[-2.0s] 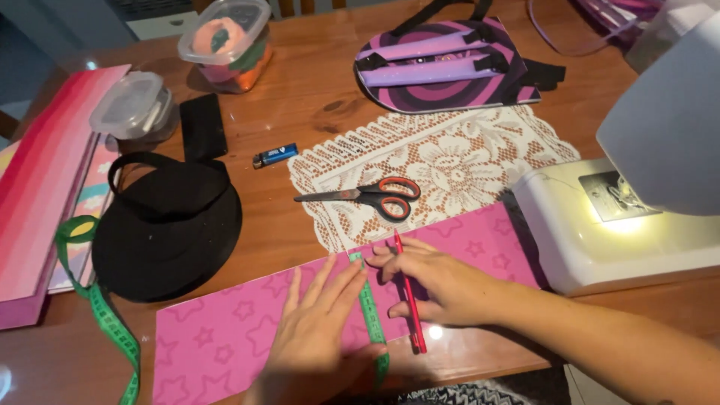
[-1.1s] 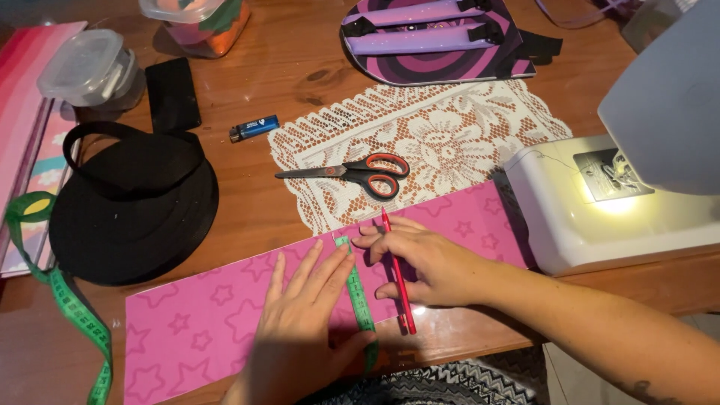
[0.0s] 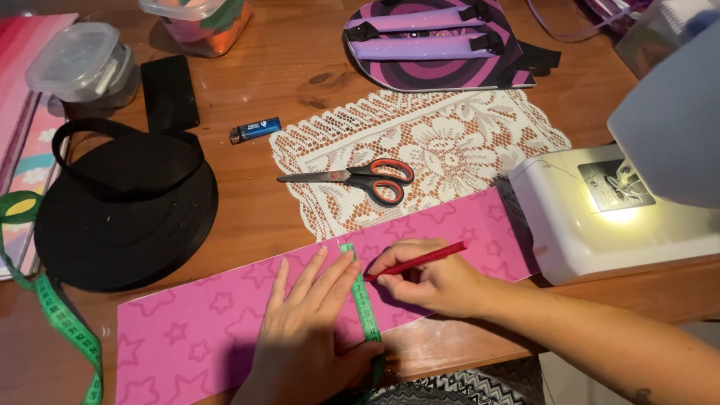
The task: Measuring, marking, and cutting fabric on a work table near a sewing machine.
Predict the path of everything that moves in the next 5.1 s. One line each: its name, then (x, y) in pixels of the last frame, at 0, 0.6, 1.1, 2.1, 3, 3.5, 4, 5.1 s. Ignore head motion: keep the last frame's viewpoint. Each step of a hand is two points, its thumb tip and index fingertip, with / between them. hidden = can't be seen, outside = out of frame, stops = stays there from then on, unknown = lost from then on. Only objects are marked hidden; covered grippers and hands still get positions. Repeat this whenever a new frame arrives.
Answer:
pink star-patterned fabric: (343, 309) (343, 309) (343, 309) (268, 294) (306, 296) stops
green measuring tape: (362, 301) (363, 299) (363, 302) (367, 302) (431, 284) (430, 287) (432, 288) (437, 289)
red pen: (419, 261) (424, 251) (416, 246) (461, 304) (478, 288) (476, 288) (476, 287) (485, 238)
left hand: (387, 347)/(358, 266) (383, 347)/(359, 267) (383, 349)/(360, 265) (392, 342)/(361, 264) (453, 323)/(424, 244) (449, 326)/(427, 250) (448, 329)/(430, 253) (465, 332)/(429, 250)
right hand: (381, 279)/(371, 273) (395, 273)/(387, 271) (382, 273)/(372, 268) (442, 299)/(444, 289) (462, 279)/(463, 274) (461, 278)/(461, 274) (460, 280)/(461, 276) (451, 259)/(443, 255)

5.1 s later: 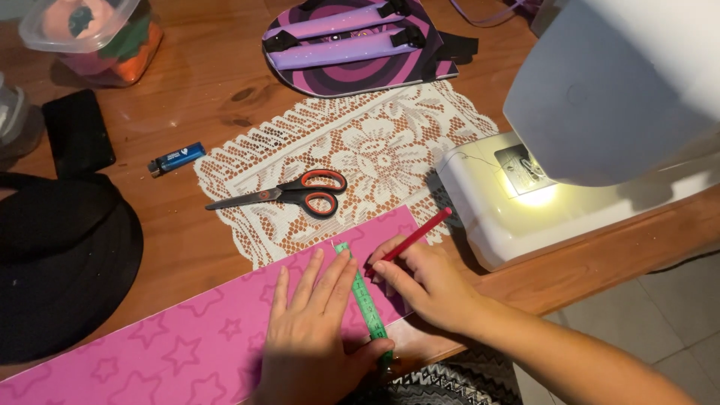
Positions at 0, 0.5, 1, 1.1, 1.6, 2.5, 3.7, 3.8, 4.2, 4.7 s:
pink star-patterned fabric: (219, 328) (219, 328) (219, 328) (219, 328) (219, 328) (219, 328) (219, 328) (219, 328) (219, 328) (257, 324)
green measuring tape: (366, 301) (363, 303) (363, 298) (363, 298) (364, 301) (406, 403) outside outside outside outside
red pen: (411, 240) (397, 257) (406, 246) (411, 245) (395, 254) (454, 372) (339, 142) (337, 143) (331, 144) (331, 144)
black and red scissors: (282, 195) (282, 195) (282, 195) (282, 195) (282, 195) (282, 195) (282, 195) (282, 195) (284, 195) (337, 173)
left hand: (397, 340)/(354, 262) (397, 340)/(354, 262) (397, 342)/(353, 263) (396, 339)/(354, 263) (396, 340)/(354, 261) (383, 367)/(391, 377) unknown
right hand: (379, 267)/(374, 263) (369, 275)/(365, 271) (383, 266)/(381, 261) (388, 263)/(386, 258) (373, 272)/(368, 267) outside/(429, 371) (362, 169)/(364, 162) (350, 159)/(365, 155) (319, 196)/(318, 180) (373, 216)/(374, 189)

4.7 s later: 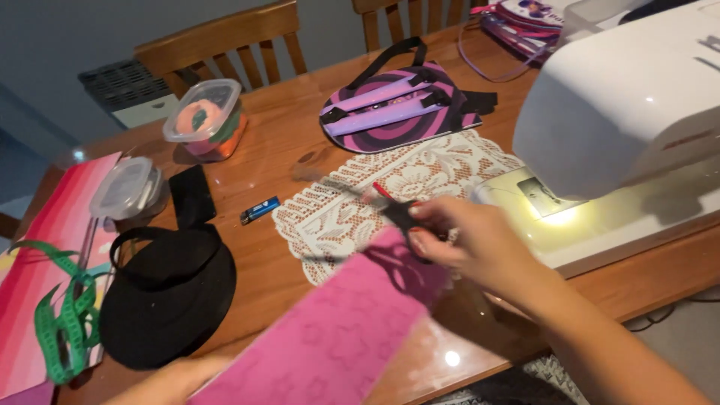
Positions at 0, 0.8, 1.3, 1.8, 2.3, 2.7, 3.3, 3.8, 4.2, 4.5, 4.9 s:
pink star-patterned fabric: (332, 332) (343, 206) (310, 163) (326, 171) (325, 168) (324, 164) (324, 160) (328, 162) (345, 172) (346, 171) (359, 175)
black and red scissors: (388, 208) (460, 140) (430, 282) (407, 291) (407, 290) (410, 280) (403, 282) (405, 283) (406, 279) (410, 278) (414, 277)
left hand: (247, 395)/(267, 353) (300, 175)/(242, 112) (297, 196)/(252, 103) (315, 210)/(278, 113) (318, 210)/(279, 114) (315, 205)/(275, 108) (317, 204)/(279, 110) (320, 206)/(279, 112) (336, 215)/(298, 117) (337, 215)/(298, 117) (351, 223)/(317, 122)
right hand: (419, 242)/(418, 220) (401, 198)/(417, 183) (435, 312)/(427, 303) (410, 331)/(421, 321) (417, 326)/(419, 316) (420, 338)/(424, 314) (406, 340)/(417, 312) (402, 329)/(434, 322) (414, 323)/(435, 318) (399, 329)/(441, 314) (399, 325)/(439, 313)

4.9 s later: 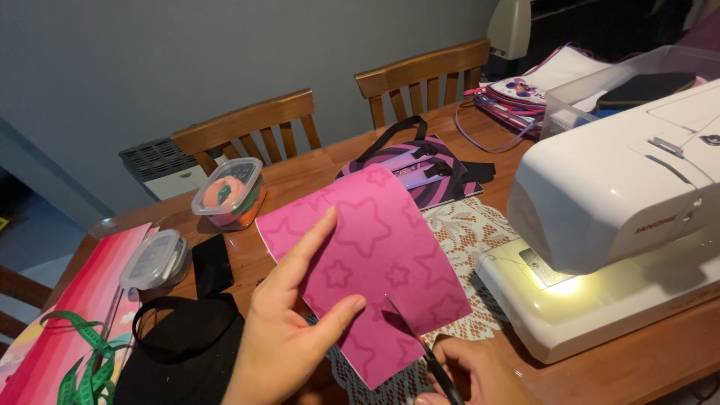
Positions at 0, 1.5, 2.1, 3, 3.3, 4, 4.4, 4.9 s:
pink star-patterned fabric: (366, 259) (375, 267) (371, 259) (390, 261) (389, 261) (381, 261) (381, 251) (394, 250)
black and red scissors: (423, 347) (420, 336) (423, 335) (428, 325) (429, 325) (429, 331) (428, 331) (432, 325)
left hand: (360, 299)/(331, 215) (352, 276)/(300, 197) (368, 292)/(318, 212) (391, 303)/(352, 225) (397, 306)/(358, 226) (375, 285)/(332, 215) (390, 300)/(341, 224) (403, 306)/(360, 231)
right hand: (411, 397)/(451, 384) (434, 379)/(460, 382) (437, 380)/(468, 380) (439, 370)/(467, 371) (441, 372)/(469, 376) (439, 379)/(473, 377) (442, 373)/(472, 372) (438, 369)/(466, 374)

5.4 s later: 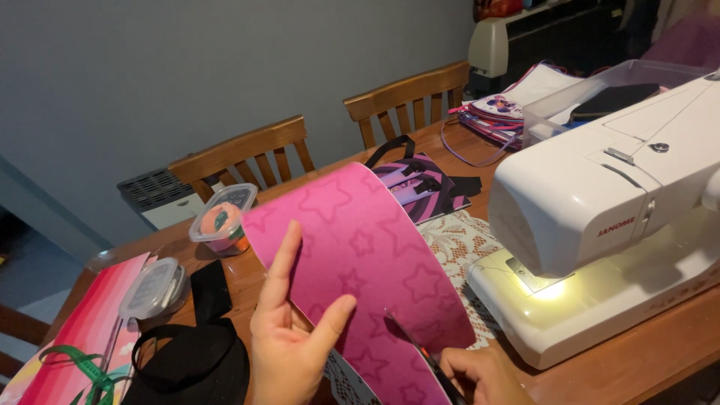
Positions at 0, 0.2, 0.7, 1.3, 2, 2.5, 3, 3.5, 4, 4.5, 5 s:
pink star-patterned fabric: (362, 264) (352, 249) (364, 265) (379, 267) (355, 261) (363, 266) (377, 265) (351, 265) (339, 249) (348, 249) (359, 254)
black and red scissors: (423, 352) (423, 351) (428, 352) (430, 341) (430, 353) (429, 351) (430, 342) (421, 346) (421, 344) (423, 341) (426, 337)
left hand: (352, 297)/(295, 227) (364, 308)/(304, 237) (375, 315)/(313, 243) (394, 324)/(337, 251) (373, 315)/(314, 253) (382, 319)/(324, 259) (397, 324)/(344, 261) (352, 309)/(288, 250) (361, 314)/(287, 257) (373, 318)/(299, 263) (389, 322)/(322, 265)
right hand: (431, 397)/(468, 387) (429, 389)/(460, 388) (453, 389)/(463, 391) (436, 386)/(456, 384) (446, 388)/(456, 385) (444, 382)/(456, 384) (430, 382)/(442, 383) (435, 391)/(467, 381) (426, 387)/(462, 379) stops

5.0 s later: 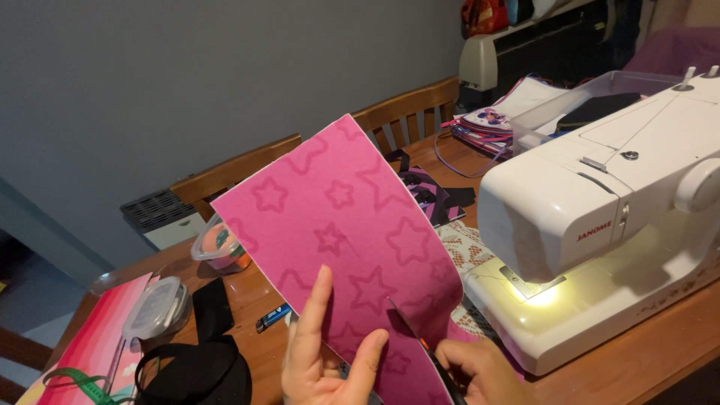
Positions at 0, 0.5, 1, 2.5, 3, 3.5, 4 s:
pink star-patterned fabric: (354, 264) (357, 277) (365, 282) (367, 294) (372, 299) (374, 300) (357, 391)
black and red scissors: (424, 345) (421, 353) (421, 351) (415, 347) (414, 340) (413, 332) (398, 376)
left hand: (385, 330)/(319, 276) (370, 330)/(311, 280) (378, 333)/(320, 280) (375, 331)/(319, 280) (384, 332)/(335, 280) (393, 338)/(343, 282) (311, 362)/(356, 319)
right hand: (422, 393)/(455, 385) (422, 399)/(451, 389) (424, 393)/(448, 389) (411, 389)/(454, 389) (426, 383)/(454, 387) (424, 373)/(449, 383) outside

